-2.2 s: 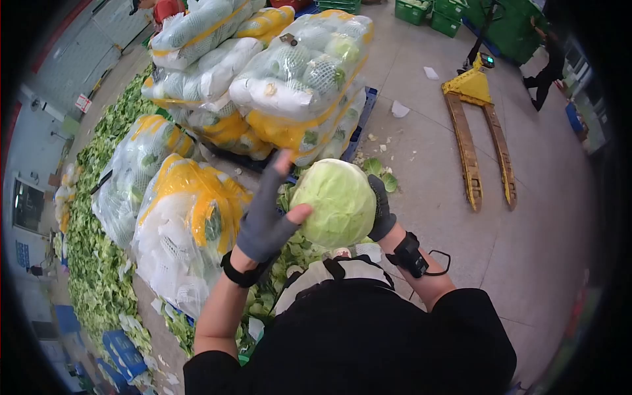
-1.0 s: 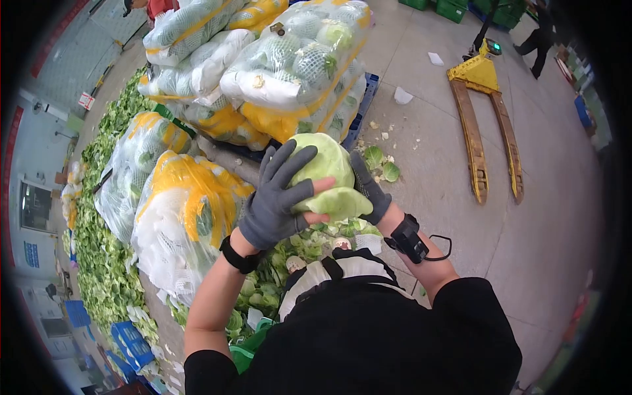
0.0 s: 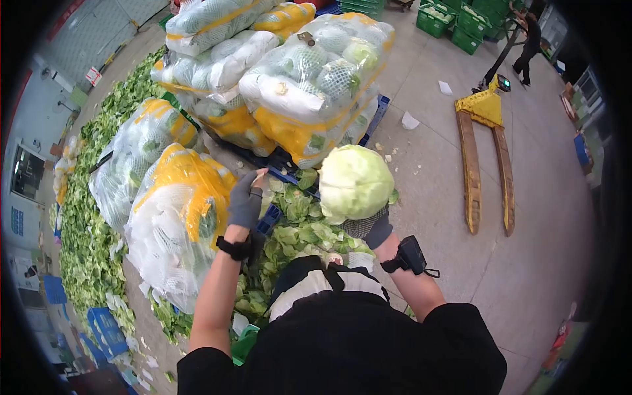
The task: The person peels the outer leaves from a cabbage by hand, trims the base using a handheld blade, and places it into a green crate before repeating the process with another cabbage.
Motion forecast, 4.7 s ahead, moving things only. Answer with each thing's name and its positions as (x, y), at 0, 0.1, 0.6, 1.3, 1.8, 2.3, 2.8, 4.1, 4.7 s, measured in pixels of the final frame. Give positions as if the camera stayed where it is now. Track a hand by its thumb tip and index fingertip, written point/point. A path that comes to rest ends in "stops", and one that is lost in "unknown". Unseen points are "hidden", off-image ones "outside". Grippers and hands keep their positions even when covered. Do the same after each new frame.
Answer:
pale green cabbage: (355, 183) (354, 182) (344, 181) (298, 109) (306, 102) (305, 106) (309, 106) (292, 132) (254, 379)
dark handheld trimming blade: (306, 39) (306, 39) (306, 39) (306, 39) (308, 39) (312, 72) (311, 76) (313, 38) (315, 43)
left hand: (273, 192)/(267, 172) (269, 194)/(261, 175) (271, 182)/(266, 180) (308, 87)/(275, 71) (319, 81)/(288, 63) (322, 80)/(286, 72) (326, 82)/(290, 74) (297, 121)/(266, 130) (246, 389)/(246, 385)
right hand: (354, 186)/(337, 163) (347, 185)/(332, 163) (342, 175)/(318, 164) (308, 39)/(318, 36) (320, 45)/(325, 44) (337, 75)/(335, 74) (341, 78)/(339, 78) (332, 51)/(330, 45) (290, 71)/(284, 56)

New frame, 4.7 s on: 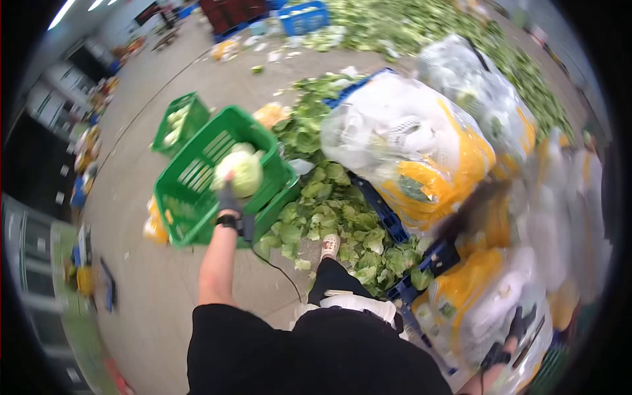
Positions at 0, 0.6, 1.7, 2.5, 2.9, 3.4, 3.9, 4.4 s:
large pale green cabbage: hidden hidden (383, 140) (416, 143) (391, 120) (331, 132) (333, 116) (321, 163)
white foam net sleeve: hidden hidden (374, 205) (340, 126) (308, 154) stops
white foam net sleeve: hidden hidden hidden (393, 162) (414, 127) (380, 129) stops
left hand: (229, 174)/(233, 170) (261, 139)/(260, 138) (377, 123)/(377, 133) (381, 150)/(379, 148) (374, 110)/(383, 116) (304, 115)/(325, 125) (314, 108)/(333, 100) (285, 164)/(328, 123)
right hand: (520, 309)/(536, 305) (436, 179)/(444, 169) (399, 134)/(396, 141) (435, 141)/(420, 136) (412, 122)/(415, 120) (357, 171)/(360, 164) (349, 120)/(363, 117) (326, 179)/(361, 172)

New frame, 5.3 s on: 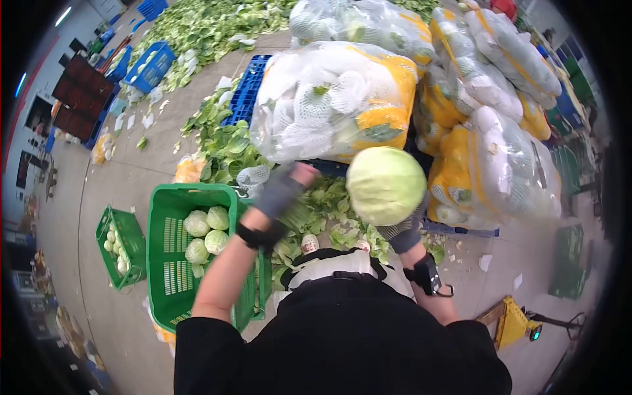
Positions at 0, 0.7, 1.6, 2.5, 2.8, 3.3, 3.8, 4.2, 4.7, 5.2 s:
large pale green cabbage: (385, 186) (362, 173) (387, 193) (303, 193) (303, 168) (308, 106) (274, 70) (267, 63) (292, 76) (259, 61)
green cabbage leaf piece: hidden hidden hidden (265, 158) (255, 141) (256, 97) hidden hidden hidden hidden
left hand: (305, 172)/(303, 170) (348, 175)/(331, 138) (284, 140)/(284, 146) (268, 161)/(273, 150) (276, 134)/(278, 134) (284, 95)/(279, 91) (267, 87)/(246, 49) (266, 77)/(257, 51) (239, 118)/(229, 109) (236, 73)/(228, 63)
right hand: (425, 190)/(390, 173) (388, 185)/(387, 153) (429, 200)/(401, 179) (337, 171)/(310, 175) (330, 151)/(312, 157) (335, 86)/(307, 92) (310, 60)/(287, 71) (294, 57)/(284, 59) (323, 71)/(295, 68) (288, 57)/(280, 58)

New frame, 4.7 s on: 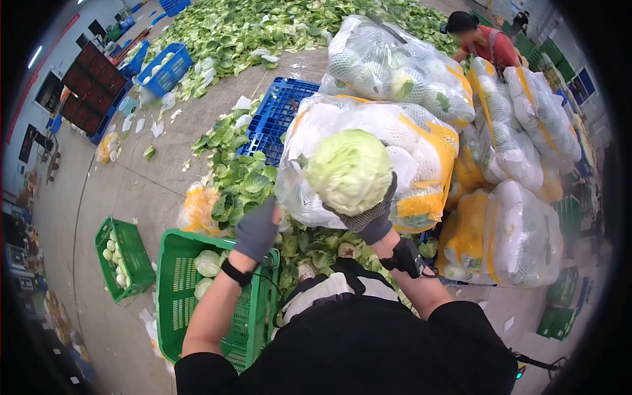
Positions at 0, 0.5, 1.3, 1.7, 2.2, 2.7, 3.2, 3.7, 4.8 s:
large pale green cabbage: (349, 172) (328, 183) (345, 192) (359, 203) (363, 218) (347, 236) (336, 218) (344, 202) (363, 197)
pale cabbage leaf: hidden hidden hidden hidden hidden hidden (288, 200) hidden (256, 187)
left hand: (281, 212)/(268, 198) (304, 213)/(282, 169) (351, 225)/(319, 189) (322, 214)/(316, 193) (328, 216)/(314, 175) (277, 200)/(270, 184) (303, 227)/(297, 197) (282, 198)/(271, 178) (347, 226)/(331, 201)
right hand: (386, 176)/(353, 161) (370, 194)/(346, 163) (385, 197)/(352, 178) (405, 214)/(371, 184) (411, 213)/(372, 188) (380, 264)/(358, 194) (383, 221)/(350, 194) (392, 212)/(365, 183) (397, 183)/(368, 171)

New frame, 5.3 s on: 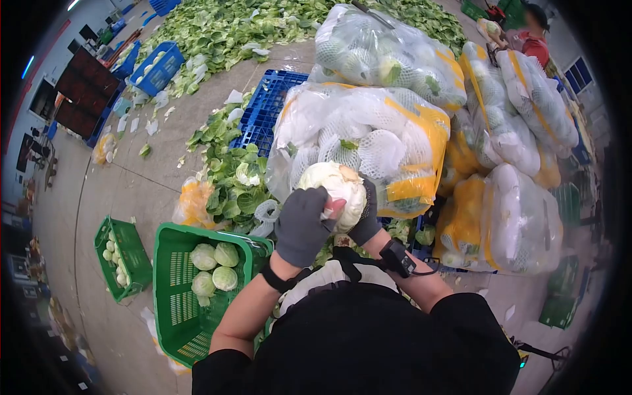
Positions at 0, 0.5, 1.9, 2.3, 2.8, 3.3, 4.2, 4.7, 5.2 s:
large pale green cabbage: (334, 196) (336, 181) (309, 211) (314, 201) (302, 203) (290, 251) (429, 278) (521, 243) (539, 248)
dark handheld trimming blade: (546, 227) (546, 227) (546, 227) (546, 227) (546, 227) (546, 227) (546, 227) (548, 219) (537, 257)
pale cabbage leaf: hidden hidden (282, 234) (294, 224) (283, 230) hidden hidden hidden hidden
left hand: (340, 207)/(322, 203) (311, 198)/(293, 168) (201, 139)/(215, 133) (295, 215)/(278, 182) (264, 195)/(270, 171) (277, 262)/(291, 242) (398, 273)/(405, 245) (515, 243)/(508, 227) (532, 255)/(532, 231)
right hand: (359, 178)/(333, 169) (347, 176)/(328, 158) (341, 205)/(326, 177) (318, 214)/(338, 165) (308, 212)/(327, 169) (293, 252)/(301, 212) (443, 278)/(442, 245) (547, 233)/(550, 234) (530, 268)/(531, 267)

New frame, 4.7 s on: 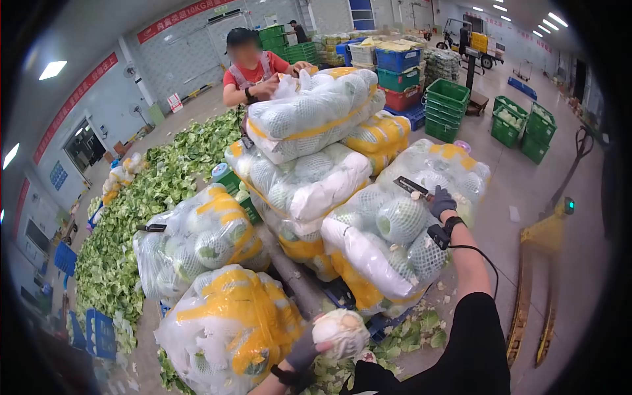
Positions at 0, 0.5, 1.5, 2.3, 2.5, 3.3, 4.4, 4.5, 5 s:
large pale green cabbage: (340, 334) (414, 259) (420, 261) (408, 270) (411, 272) outside outside hidden hidden
dark handheld trimming blade: (415, 189) (443, 235) (422, 258) (413, 266) (415, 252) hidden hidden hidden hidden
white foam net sleeve: hidden hidden hidden hidden hidden hidden (222, 344) (215, 345) (245, 359)
left hand: (331, 343)/(333, 315) (414, 274)/(396, 247) (423, 280)/(402, 248) (407, 282)/(392, 250) (406, 289)/(393, 254) outside (228, 371)/(222, 365) (222, 373)/(222, 371) (256, 355)/(259, 353)
right hand: (429, 200)/(435, 192) (445, 259)/(450, 249) (432, 285)/(434, 276) (431, 288)/(433, 278) (427, 277)/(429, 268) (412, 197)/(412, 183) (232, 355)/(231, 352) (226, 354)/(225, 352) (247, 372)/(250, 363)

